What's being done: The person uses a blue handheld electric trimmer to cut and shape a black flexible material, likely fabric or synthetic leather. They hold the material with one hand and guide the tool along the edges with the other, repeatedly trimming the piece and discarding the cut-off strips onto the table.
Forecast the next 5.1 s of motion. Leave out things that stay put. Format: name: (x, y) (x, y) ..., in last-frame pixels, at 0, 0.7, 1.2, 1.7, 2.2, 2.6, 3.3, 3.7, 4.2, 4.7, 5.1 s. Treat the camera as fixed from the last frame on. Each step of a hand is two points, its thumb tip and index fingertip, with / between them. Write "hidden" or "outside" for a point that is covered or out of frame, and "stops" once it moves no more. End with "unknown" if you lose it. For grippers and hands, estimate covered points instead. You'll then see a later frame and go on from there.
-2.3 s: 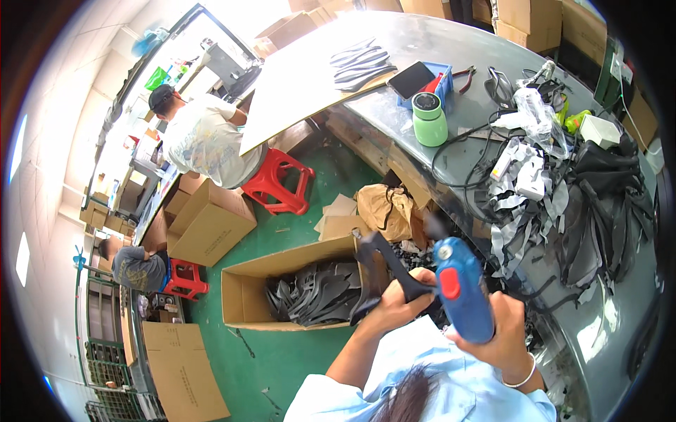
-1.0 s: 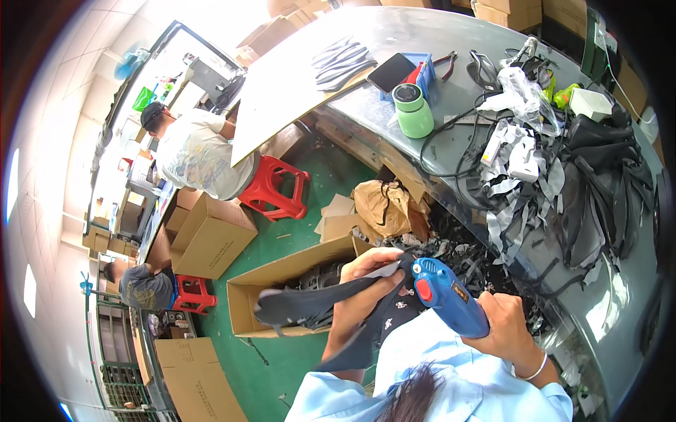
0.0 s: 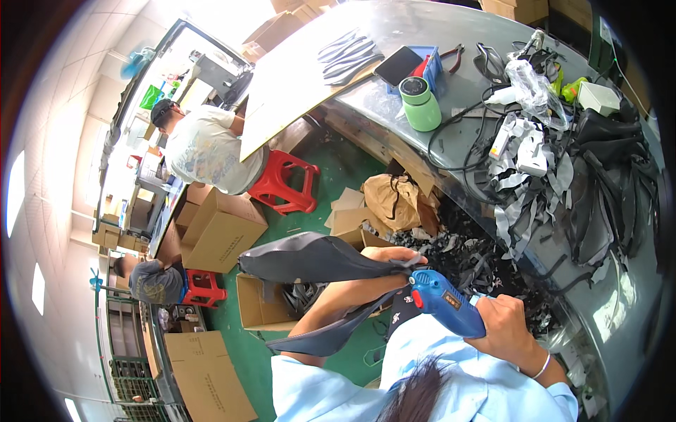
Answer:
blue handheld electric trimmer: (446, 303) (449, 290) (447, 292) (444, 287) (443, 289) (436, 297) (514, 211) (465, 268) (460, 276) (457, 288) (446, 293)
black forked synthetic leather piece: (322, 261) (363, 246) (369, 260) (370, 263) (381, 261) (388, 267) (451, 272) (365, 258) (356, 257) (346, 257) (348, 258)
left hand: (410, 279)/(419, 262) (352, 244)/(332, 217) (376, 263)/(353, 238) (388, 266)/(371, 236) (403, 264)/(402, 235) (420, 279)/(425, 252) (455, 313)/(475, 261) (375, 265)/(381, 241) (374, 271)/(382, 246) (364, 261)/(378, 242) (388, 266)/(394, 250)
right hand: (467, 329)/(483, 319) (465, 319)/(480, 309) (461, 324)/(476, 313) (457, 316)/(476, 310) (456, 316)/(479, 311) (451, 323)/(473, 317) (489, 266)/(501, 245) (459, 308)/(492, 295) (462, 313)/(489, 302) (468, 314)/(488, 309) (460, 319)/(480, 312)

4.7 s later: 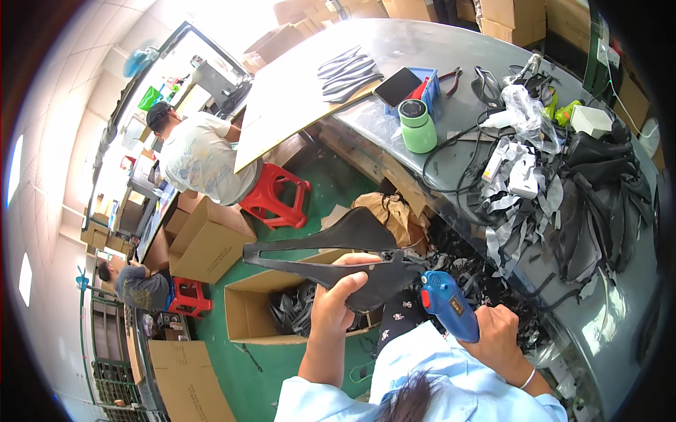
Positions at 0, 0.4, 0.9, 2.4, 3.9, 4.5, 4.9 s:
blue handheld electric trimmer: (449, 306) (438, 310) (457, 299) (543, 268) (524, 240) (518, 235) (501, 239)
black forked synthetic leather piece: (343, 273) (344, 274) (310, 286) hidden hidden hidden hidden
black forked synthetic leather piece: hidden hidden hidden (492, 223) (458, 294) (453, 302) (456, 308)
left hand: (362, 278)/(375, 260) (384, 284)/(390, 268) (311, 287)/(312, 287) (481, 234)/(482, 219) (443, 294)/(435, 285) (434, 292)/(434, 277) (432, 295)/(433, 281)
right hand: (459, 330)/(479, 325) (452, 335)/(472, 329) (456, 332)/(480, 319) (513, 295)/(530, 289) (511, 280)/(527, 268) (497, 277)/(513, 263) (491, 278)/(510, 264)

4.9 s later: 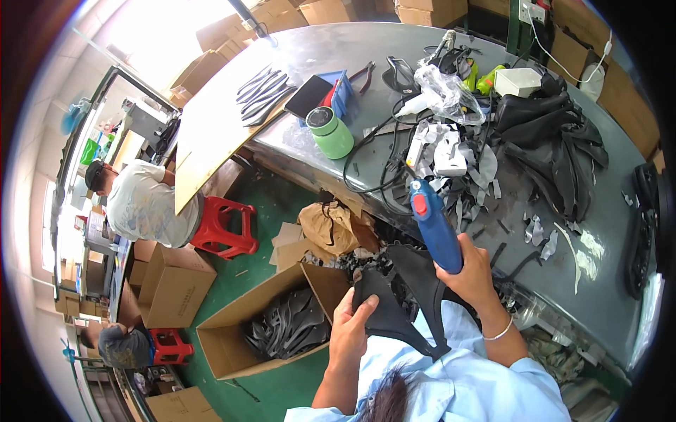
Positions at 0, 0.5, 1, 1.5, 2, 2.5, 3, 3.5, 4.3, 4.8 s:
blue handheld electric trimmer: (434, 226) (447, 227) (394, 305) (393, 306) (418, 248) (443, 216) (440, 213) (433, 217) (385, 305) (389, 301)
black forked synthetic leather piece: (404, 304) (371, 288) (341, 267) (353, 263) (398, 304) (387, 307) (371, 307) (352, 309) (298, 326) (298, 321)
left hand: (374, 298)/(373, 284) (345, 289)/(347, 270) (342, 294)/(327, 277) (350, 293)/(342, 272) (390, 301)/(386, 280) (422, 316)/(437, 314) (378, 294)/(408, 277) (350, 298)/(381, 274) (289, 330)/(292, 278) (298, 319)/(302, 273)
right hand: (434, 266)/(451, 248) (433, 283)/(450, 260) (405, 337)/(425, 318) (403, 337)/(423, 318) (409, 307)/(436, 278) (425, 277)/(434, 249) (423, 273)/(434, 258) (412, 277)/(428, 256) (401, 334)/(420, 322) (407, 330)/(424, 317)

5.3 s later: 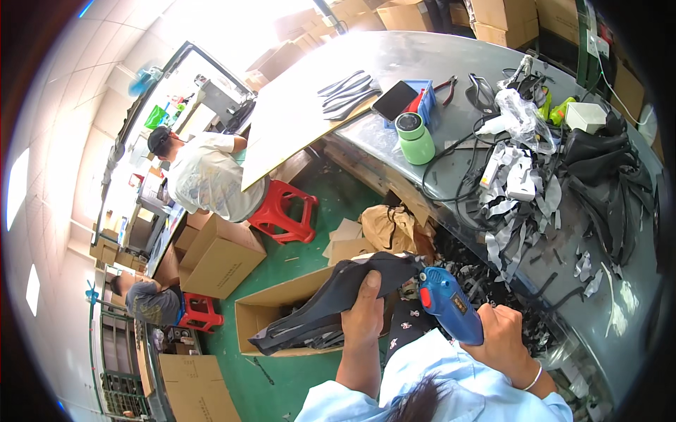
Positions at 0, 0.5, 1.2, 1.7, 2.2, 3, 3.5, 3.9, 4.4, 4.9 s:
blue handheld electric trimmer: (450, 305) (450, 307) (447, 309) (447, 307) (443, 317) (446, 313) (426, 322) (431, 315) (451, 309) (450, 313)
black forked synthetic leather piece: (338, 295) (337, 297) (343, 306) (336, 296) (354, 267) (384, 305) (360, 260) (387, 280) (356, 313) (352, 319)
left hand: (369, 275)/(365, 256) (382, 274)/(379, 254) (389, 282)/(380, 259) (399, 280)/(395, 260) (409, 291)/(416, 264) (436, 313)/(439, 297) (359, 261)/(364, 225) (390, 268)/(387, 241) (388, 283)/(384, 260) (403, 288)/(400, 267)
right hand: (464, 338)/(481, 325) (464, 339)/(481, 327) (457, 341)/(474, 327) (457, 338)/(477, 327) (457, 347)/(474, 333) (455, 349)/(476, 329) (446, 351)/(458, 331) (442, 354)/(455, 330) (461, 338)/(480, 328) (460, 345)/(479, 330)

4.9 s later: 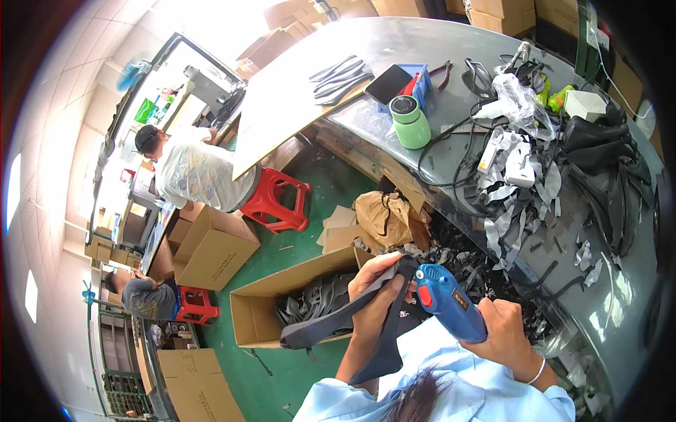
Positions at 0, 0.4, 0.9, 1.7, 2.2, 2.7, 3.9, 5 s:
blue handheld electric trimmer: (450, 303) (457, 305) (447, 317) (450, 313) (448, 314) (442, 317) (439, 303) (434, 309)
black forked synthetic leather piece: (349, 311) (320, 280) (309, 274) (317, 266) (319, 272) (333, 276) (366, 287) (387, 287)
left hand: (401, 277)/(398, 255) (393, 283)/(402, 266) (399, 295)/(411, 282) (404, 293)/(414, 280) (405, 294)/(414, 280) (412, 299)/(425, 285) (384, 282)/(367, 256) (416, 299)/(421, 272)
right hand: (460, 335)/(481, 320) (474, 332)/(489, 320) (468, 343)/(483, 328) (469, 338)/(483, 328) (467, 338)/(483, 328) (460, 343)/(477, 330) (450, 332)/(466, 324) (449, 337)/(471, 329)

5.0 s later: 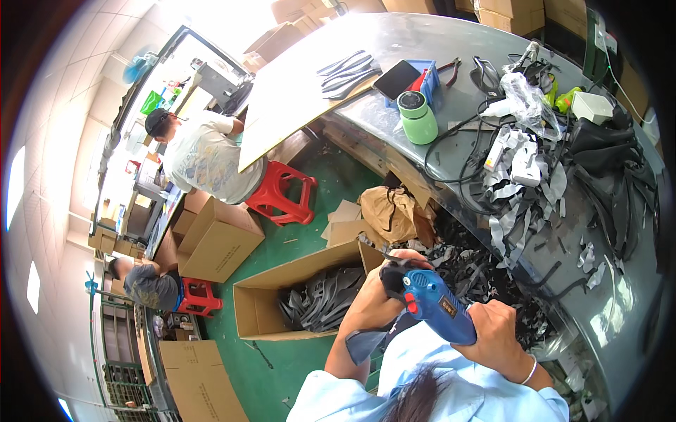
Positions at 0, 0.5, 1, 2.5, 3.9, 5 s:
blue handheld electric trimmer: (437, 305) (465, 264) (507, 221) (466, 292) (468, 289) (582, 284)
black forked synthetic leather piece: (391, 281) (427, 323) (444, 301) (355, 255) (328, 298) hidden
left hand: (419, 294)/(425, 267) (449, 330)/(460, 293) (459, 301)/(461, 287) (372, 270)/(385, 244) (357, 293)/(360, 293) (590, 215)/(580, 223)
right hand: (452, 334)/(473, 326) (458, 313)/(480, 292) (481, 282)/(491, 260) (471, 319)/(494, 315) (471, 322)/(488, 307) (552, 291)/(556, 292)

